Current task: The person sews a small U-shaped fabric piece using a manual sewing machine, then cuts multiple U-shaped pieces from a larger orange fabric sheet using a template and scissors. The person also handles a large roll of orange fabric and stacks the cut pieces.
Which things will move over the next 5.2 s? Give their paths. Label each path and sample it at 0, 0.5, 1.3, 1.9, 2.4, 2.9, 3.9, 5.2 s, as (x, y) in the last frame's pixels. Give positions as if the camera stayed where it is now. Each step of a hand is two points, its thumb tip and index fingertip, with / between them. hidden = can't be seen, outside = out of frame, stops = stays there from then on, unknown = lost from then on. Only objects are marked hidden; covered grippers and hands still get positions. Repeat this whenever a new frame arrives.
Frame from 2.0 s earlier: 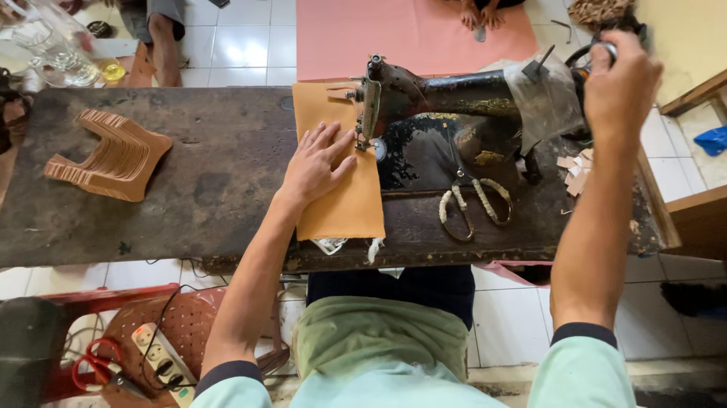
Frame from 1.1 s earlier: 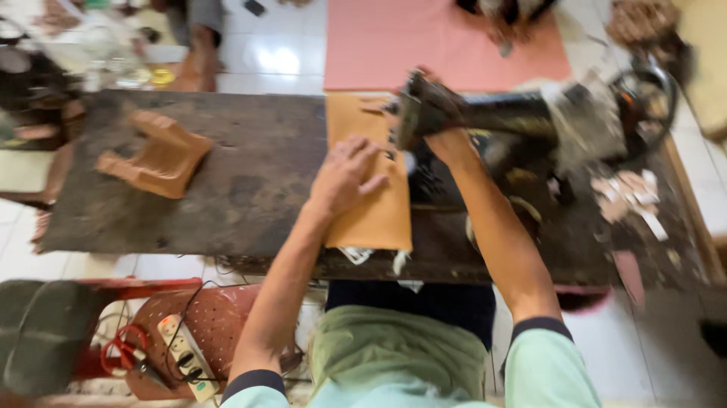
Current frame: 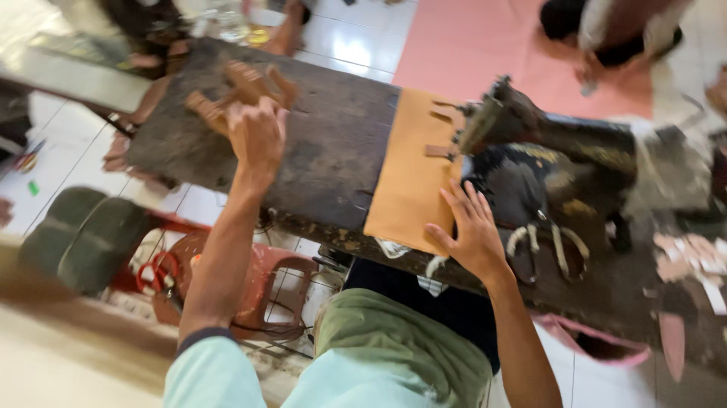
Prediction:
orange fabric strip: (416, 172) (424, 151) (427, 160) (417, 160) (418, 161) (407, 154) (410, 151) (405, 133)
brown U-shaped fabric piece: (270, 91) (445, 185) (453, 196) (452, 194) (458, 205) (440, 190) (442, 190) (428, 169)
left hand: (287, 108)/(274, 108) (431, 184)/(442, 169) (448, 183)/(459, 173) (448, 185)/(457, 173) (465, 179)/(457, 171) (456, 176)/(453, 170) (456, 178)/(459, 170) (446, 173)/(449, 164)
right hand: (428, 229)/(446, 190) (434, 234)/(465, 185) (436, 238)/(467, 188) stops

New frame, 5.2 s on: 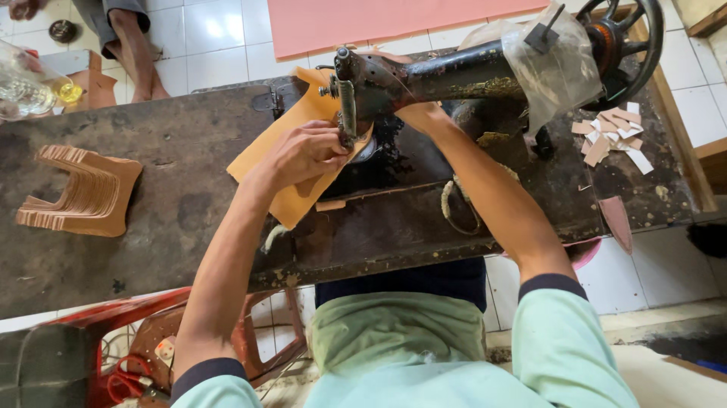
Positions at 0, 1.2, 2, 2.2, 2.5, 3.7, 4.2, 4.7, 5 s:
orange fabric strip: (278, 142) (277, 142) (273, 145) (274, 144) (274, 145) (280, 144) (292, 143) (299, 149) (299, 153)
brown U-shaped fabric piece: (324, 168) (328, 166) (332, 167) (333, 167) (332, 165) (327, 171) (336, 185) (346, 179) (348, 180)
left hand: (344, 164)/(343, 153) (342, 163)/(341, 153) (346, 160)/(335, 156) (346, 160)/(338, 153) (344, 161)/(340, 153) (341, 165)/(340, 156) (349, 168)/(339, 158) (357, 173)/(345, 158) (357, 180)/(347, 155)
right hand: (377, 89)/(370, 71) (374, 125)/(389, 135) (359, 145)/(376, 136) (362, 139)/(372, 135) (371, 109)/(374, 124) (375, 116)/(364, 113) (379, 113)/(369, 119) (373, 121)/(374, 124) (368, 245)/(373, 224)

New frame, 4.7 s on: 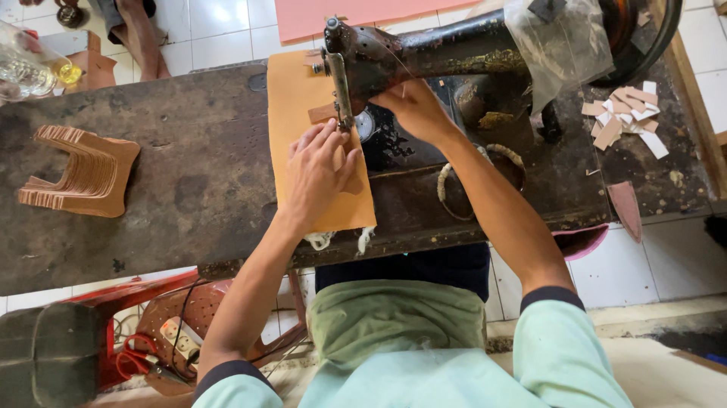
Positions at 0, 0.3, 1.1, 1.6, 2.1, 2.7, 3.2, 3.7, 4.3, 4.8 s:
left hand: (355, 153)/(343, 137) (354, 160)/(345, 134) (358, 194)/(351, 155) (360, 179)/(354, 155) (361, 177)/(354, 150) (357, 175)/(349, 150) stops
right hand: (372, 98)/(373, 101) (364, 227)/(369, 205) (373, 229)/(367, 216) (383, 223)/(377, 210) (388, 222)/(379, 208) (354, 131)/(362, 99) (351, 119)/(362, 97) (401, 126)/(406, 112) (430, 67)/(427, 58) (380, 119)/(381, 117)

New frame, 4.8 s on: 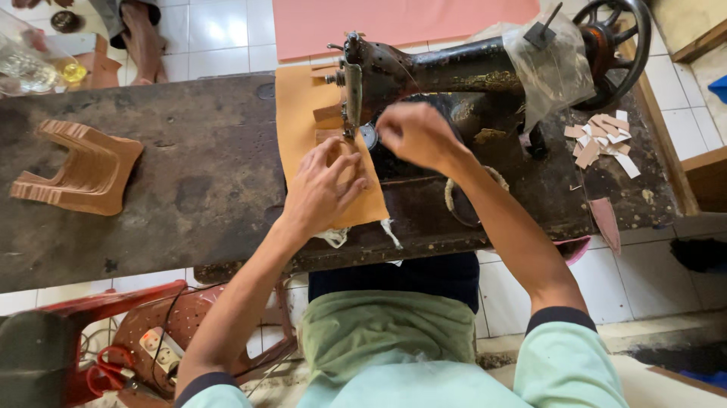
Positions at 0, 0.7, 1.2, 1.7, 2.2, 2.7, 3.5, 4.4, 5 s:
orange fabric strip: (303, 138) (305, 125) (304, 116) (308, 105) (307, 101) (301, 118) (298, 114) stops
brown U-shaped fabric piece: (344, 153) (344, 153) (337, 147) (333, 140) (332, 135) (329, 127) stops
left hand: (363, 182)/(355, 156) (356, 174)/(349, 146) (347, 160)/(336, 131) (341, 145)/(347, 132) (336, 137)/(345, 128) (341, 150)/(334, 136) (347, 151)/(334, 146) (344, 149)/(335, 142) (343, 155)/(333, 150)
right hand: (384, 130)/(385, 129) (376, 162)/(365, 151) (374, 162)/(364, 149) (375, 120)/(382, 129) (375, 117)/(370, 117) (376, 119)/(379, 128) (376, 117)/(368, 115) (376, 113)/(364, 102) (374, 112)/(364, 106)

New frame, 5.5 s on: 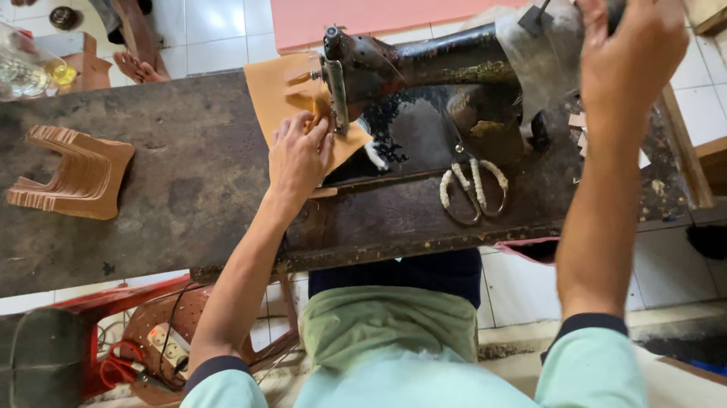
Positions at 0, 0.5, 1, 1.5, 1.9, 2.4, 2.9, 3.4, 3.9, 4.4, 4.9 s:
orange fabric strip: (286, 104) (295, 89) (300, 82) (293, 75) (286, 74) (277, 76) stops
sewing machine handwheel: (619, 28) (619, 31) (619, 31) (611, 18) (619, 31) (607, 39) stops
brown U-shaped fabric piece: hidden hidden hidden hidden hidden hidden hidden (95, 158) (309, 166) (127, 157) (127, 150)
left hand: (330, 137)/(326, 121) (324, 114)/(311, 116) (317, 98)/(305, 102) (290, 55)/(272, 50) (280, 59)/(263, 52) (283, 89)/(268, 69) (211, 132)/(182, 117) (109, 156)/(90, 165) (310, 170)/(301, 159) (163, 173)/(144, 174) (159, 172)/(134, 164)
right hand: (612, 9)/(628, 1) (400, 115)/(398, 119) (376, 109)/(374, 103) outside (616, 59)/(640, 51) (378, 200)/(391, 166) (368, 194)/(370, 176) stops

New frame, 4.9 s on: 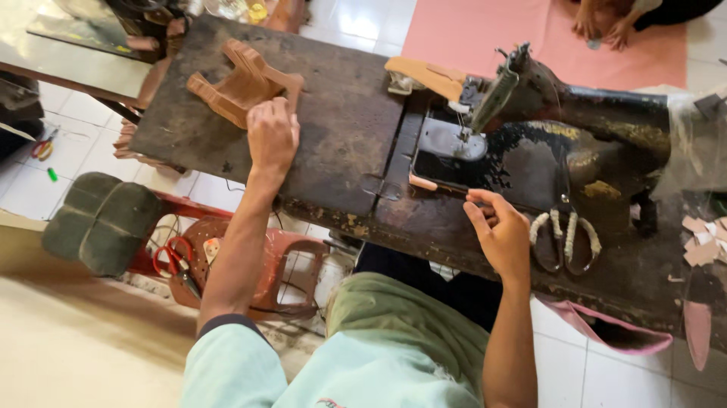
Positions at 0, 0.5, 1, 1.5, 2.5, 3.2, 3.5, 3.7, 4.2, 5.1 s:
brown U-shaped fabric piece: (286, 88) (272, 82) (268, 88) (265, 97) (265, 97) hidden hidden hidden hidden hidden
scissors with wrapped handles: (565, 205) (565, 205) (565, 205) (565, 205) (537, 229) outside outside outside outside outside
left hand: (299, 116)/(286, 101) (276, 104)/(250, 77) (256, 85)/(242, 77) (336, 115)/(331, 91) (450, 207)/(457, 179) outside outside outside outside outside
right hand: (469, 204)/(473, 193) (467, 202)/(472, 190) (467, 203)/(472, 191) (472, 197)/(477, 188) (533, 250)/(555, 216) outside outside outside outside outside

